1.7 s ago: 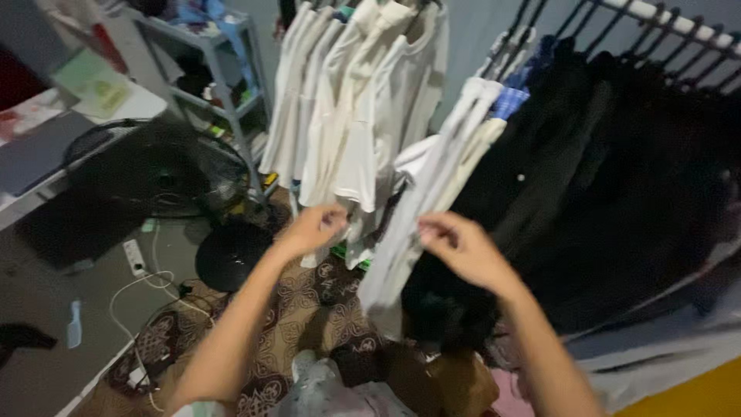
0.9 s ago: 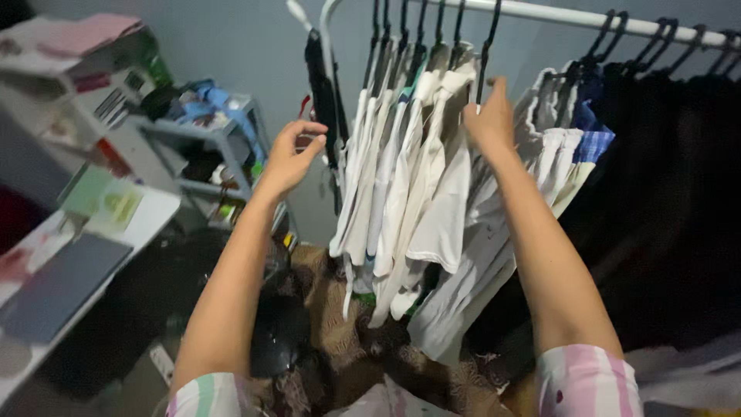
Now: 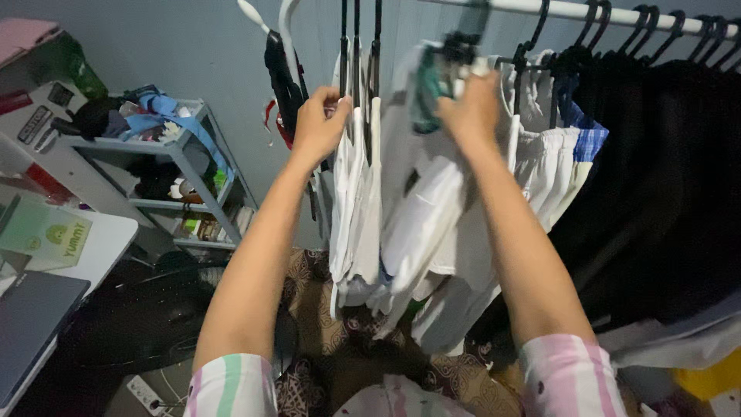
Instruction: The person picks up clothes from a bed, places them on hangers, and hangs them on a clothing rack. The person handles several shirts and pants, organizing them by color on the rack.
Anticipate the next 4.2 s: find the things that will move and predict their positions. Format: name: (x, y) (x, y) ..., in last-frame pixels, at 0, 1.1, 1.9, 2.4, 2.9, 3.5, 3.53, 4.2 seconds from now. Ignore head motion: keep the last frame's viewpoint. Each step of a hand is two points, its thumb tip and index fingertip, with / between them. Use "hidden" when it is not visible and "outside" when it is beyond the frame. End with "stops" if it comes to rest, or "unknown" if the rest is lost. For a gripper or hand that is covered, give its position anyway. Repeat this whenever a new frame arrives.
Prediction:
white sleeveless top: (357, 191) (367, 175) (335, 180) (353, 184) (376, 185) (377, 197) stops
off-white tank top: (372, 197) (415, 175) (375, 201) (396, 214) (407, 212) (383, 232) stops
white collared shirt: (434, 214) (439, 221) (472, 156) stops
cream collared shirt: (446, 226) hidden (495, 145) stops
white short-sleeved top: (457, 232) hidden (512, 167) stops
left hand: (347, 100)/(341, 96) (374, 102)/(365, 76) (345, 128)/(337, 79) (339, 129)/(350, 107) (385, 141)/(368, 139) (364, 144)/(354, 132) (364, 144)/(353, 129) (401, 149)/(396, 117)
right hand: (444, 101)/(465, 74) (448, 117)/(461, 87) (380, 103)/(393, 101) (393, 88)/(419, 65) (422, 114)/(441, 70) (417, 96)/(435, 54) (429, 96)/(449, 57) (434, 104)/(452, 97)

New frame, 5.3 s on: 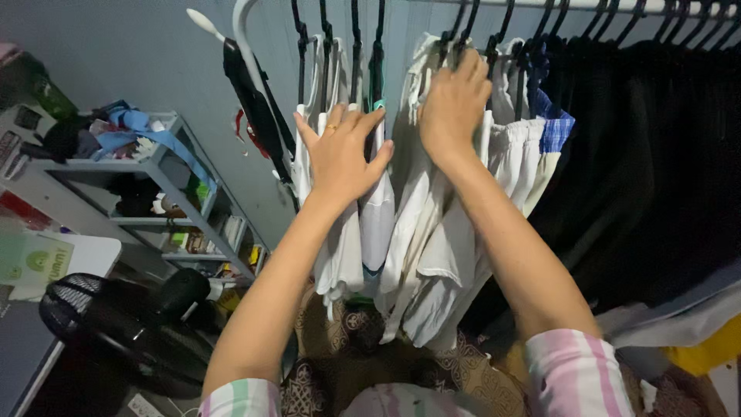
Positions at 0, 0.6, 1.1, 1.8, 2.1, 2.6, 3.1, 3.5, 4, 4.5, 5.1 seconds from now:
cream collared shirt: (426, 214) (430, 199) (414, 194) (441, 167) stops
white short-sleeved top: (452, 237) (452, 237) (452, 237) (446, 215) (503, 181) stops
white elastic-waist pants: (504, 156) (504, 156) (504, 156) (504, 156) (487, 208) (469, 214) (460, 260) stops
white elastic-waist pants: (524, 160) (524, 160) (524, 160) (524, 160) (524, 160) (524, 160) (488, 215) (463, 250) stops
cream pants with blue plaid waistband: (545, 168) (545, 168) (545, 168) (545, 168) (545, 168) (545, 168) (545, 168) (506, 221) (545, 219) (529, 217) (535, 227)
black trousers: hidden hidden hidden hidden hidden hidden (564, 238) (564, 238) (564, 238) (622, 231) (609, 237)
left hand: (388, 146)/(380, 113) (374, 153)/(367, 119) (373, 151)/(366, 116) (407, 153)/(405, 123) (418, 157)/(414, 128) (419, 161)/(413, 136) (405, 168)/(403, 139) (408, 167)/(404, 137) (547, 123)/(546, 101) (534, 89)/(520, 92) (518, 99)/(492, 89)
right hand: (427, 106)/(442, 77) (439, 94)/(465, 64) (418, 103)/(432, 80) (443, 96)/(454, 97) (505, 101)/(526, 84) (468, 102)/(477, 84) (507, 104)/(522, 92) (521, 87)/(535, 75) (592, 83)/(608, 69) (589, 101)/(587, 78) (572, 104)/(580, 86)

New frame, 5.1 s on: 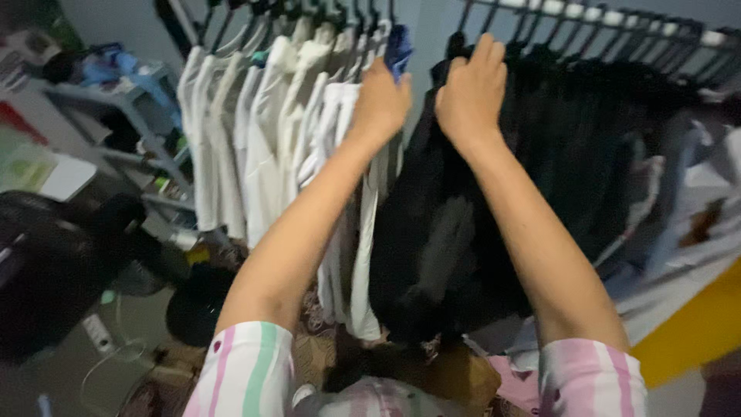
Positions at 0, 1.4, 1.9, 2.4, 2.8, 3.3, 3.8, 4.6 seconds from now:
cream pants with blue plaid waistband: (376, 197) (347, 134) (340, 175) stops
black trousers: (411, 208) hidden (381, 193) (384, 199) (394, 159) stops
dark gray buttoned trousers: (446, 226) hidden (429, 230) (423, 243) (441, 229) (440, 216) (470, 217) (435, 222)
left hand: (403, 76)/(384, 64) (369, 165)/(357, 113) (387, 92)/(390, 77) (401, 110)/(400, 87) (399, 109)/(398, 83) (408, 205)/(418, 175) (356, 323)/(356, 319) (426, 117)/(430, 79)

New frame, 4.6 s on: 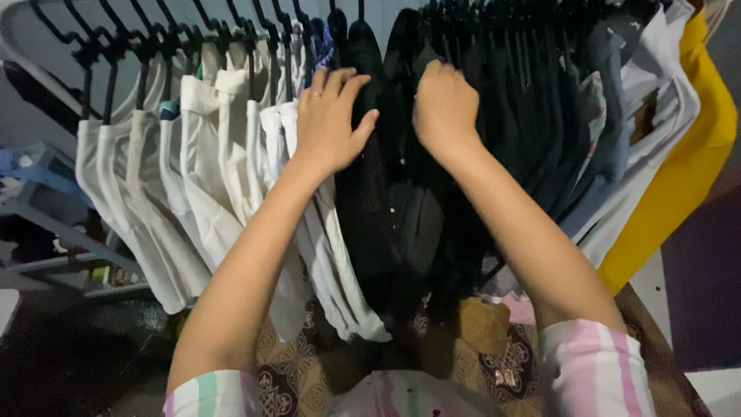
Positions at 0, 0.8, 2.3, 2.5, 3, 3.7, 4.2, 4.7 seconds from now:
dark gray buttoned trousers: (415, 203) (406, 154) stops
dark navy garment: hidden (447, 192) (430, 179) (455, 189) (441, 203) (435, 145) stops
black garment: hidden hidden (503, 165) (503, 165) (521, 165) (478, 189) (445, 192) (413, 198)
dark blue-gray shorts: hidden hidden hidden (510, 184) (510, 184) (499, 189) (475, 196) (448, 189)
left hand: (375, 110)/(365, 72) (345, 112)/(338, 85) (405, 147)/(410, 129) (460, 110)/(462, 91) (437, 98)/(430, 95) (455, 94)/(446, 93) (428, 100)/(423, 104) (417, 100)/(410, 107)
right hand: (425, 96)/(436, 67) (430, 76)/(448, 46) (437, 237)/(441, 236) (501, 107)/(515, 90) (493, 91)/(499, 46) (505, 80)/(519, 47) (487, 81)/(493, 69) (530, 57)/(549, 35)

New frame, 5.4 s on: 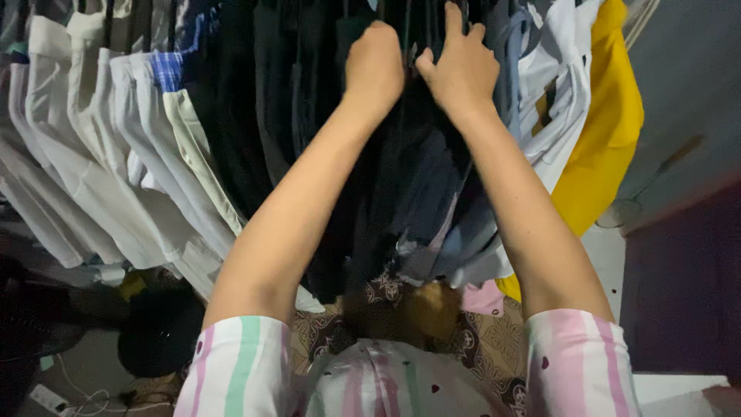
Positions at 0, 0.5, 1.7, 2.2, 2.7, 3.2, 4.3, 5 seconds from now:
dark blue-gray shorts: (365, 174) (340, 174) (372, 188) (372, 188) (372, 188) (372, 188) hidden hidden
left hand: (394, 47)/(379, 36) (350, 43)/(348, 38) (417, 65)/(411, 34) (407, 65)/(410, 28) (423, 56)/(414, 21) (427, 56)/(413, 58) (487, 133)/(485, 83) (291, 359)/(278, 351)
right hand: (427, 53)/outside (439, 48)/(442, 2) (516, 37)/(542, 19) (526, 57)/(549, 28) (452, 44)/(468, 38) (467, 42)/(482, 42) (571, 102)/(614, 58) (386, 336)/(376, 321)

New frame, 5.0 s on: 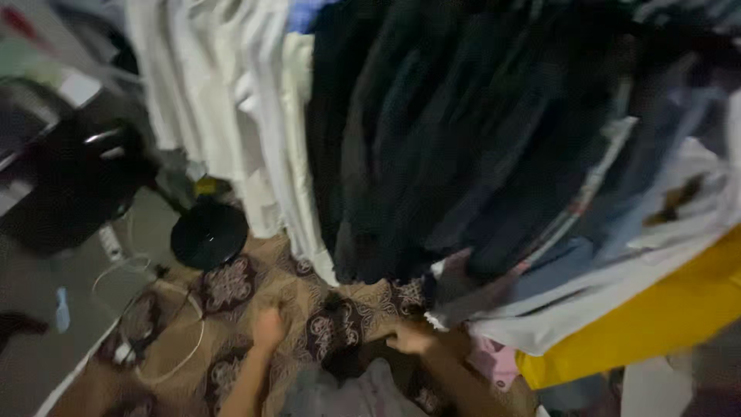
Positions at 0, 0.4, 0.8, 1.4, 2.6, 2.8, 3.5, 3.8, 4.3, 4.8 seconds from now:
left hand: (290, 314)/(283, 300) (222, 357)/(202, 344) outside outside outside outside outside outside outside outside
right hand: (381, 342)/(379, 323) (322, 312)/(326, 279) outside/(123, 412) outside outside outside outside outside outside outside

